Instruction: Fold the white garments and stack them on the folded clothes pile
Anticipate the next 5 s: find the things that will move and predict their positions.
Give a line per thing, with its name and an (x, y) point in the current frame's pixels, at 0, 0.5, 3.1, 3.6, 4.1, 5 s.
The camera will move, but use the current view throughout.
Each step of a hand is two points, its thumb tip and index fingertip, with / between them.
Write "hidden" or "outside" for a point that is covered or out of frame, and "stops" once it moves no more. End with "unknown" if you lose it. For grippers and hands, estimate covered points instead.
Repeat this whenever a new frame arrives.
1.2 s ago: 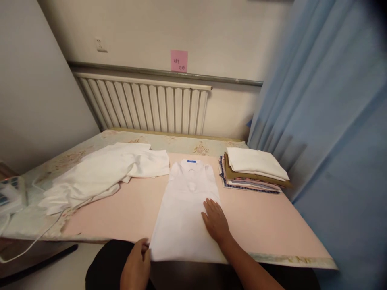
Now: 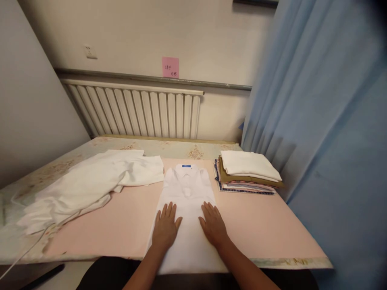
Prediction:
left hand: (179, 217)/(176, 205) (166, 206)/(163, 197) (171, 170)/(168, 170) (169, 170)/(168, 170) (169, 168)/(168, 166) (180, 182)/(176, 175)

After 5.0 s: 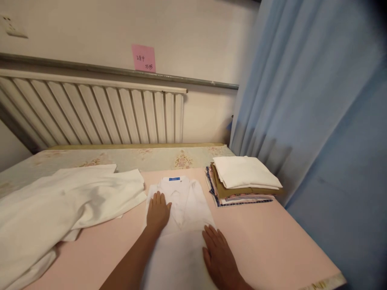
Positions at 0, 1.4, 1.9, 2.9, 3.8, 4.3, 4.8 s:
left hand: (169, 204)/(163, 195) (174, 259)/(169, 239) (172, 261)/(168, 243) stops

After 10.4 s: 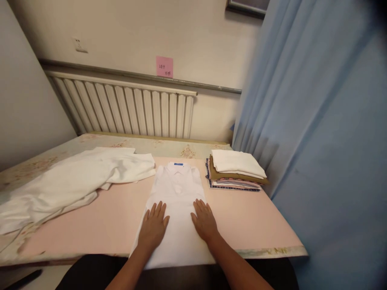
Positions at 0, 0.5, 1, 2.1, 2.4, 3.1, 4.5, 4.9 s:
white collared shirt: (176, 212) (176, 212) (176, 212) (177, 212) (177, 210) (177, 199) (176, 195) (176, 196)
left hand: (166, 217)/(165, 205) (156, 232)/(156, 218) (153, 233)/(152, 220) (152, 203)/(148, 199) (153, 200)/(152, 202) (155, 189)/(155, 193) (145, 215)/(145, 219) (141, 221)/(142, 221)
right hand: (193, 213)/(193, 203) (195, 214)/(195, 204) (196, 213)/(195, 204) (204, 207)/(206, 199) (203, 204)/(204, 200) (201, 193)/(200, 192) (204, 211)/(205, 204) (207, 218)/(207, 210)

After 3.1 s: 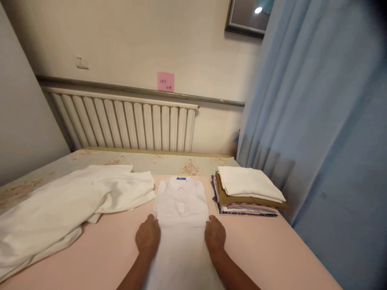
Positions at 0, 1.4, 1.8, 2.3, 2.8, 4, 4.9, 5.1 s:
left hand: (155, 220)/(155, 224) (142, 260)/(142, 264) (136, 272)/(138, 270) (180, 260)/(182, 241) (170, 260)/(168, 240) unknown
right hand: (211, 221)/(209, 220) (216, 249)/(217, 238) (221, 261)/(220, 247) (190, 263)/(186, 248) (196, 261)/(196, 242) (205, 265)/(200, 249) (216, 285)/(208, 269) (217, 285)/(209, 271)

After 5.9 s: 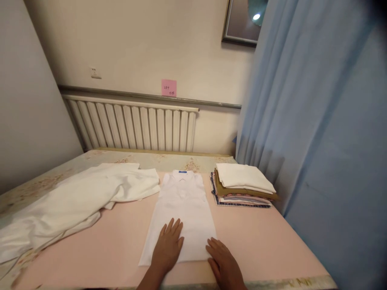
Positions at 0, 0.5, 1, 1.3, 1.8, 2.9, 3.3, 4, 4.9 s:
left hand: (181, 237)/(184, 223) (180, 237)/(184, 224) (180, 237)/(183, 223) (168, 236)/(170, 222) (160, 232)/(161, 221) (163, 226)/(160, 215) stops
right hand: (212, 258)/(205, 248) (205, 242)/(200, 233) (194, 238)/(193, 224) (195, 237)/(194, 223) (195, 237)/(194, 224) (196, 237)/(194, 225) (185, 235)/(184, 224) (191, 214)/(192, 205) (197, 207)/(199, 199)

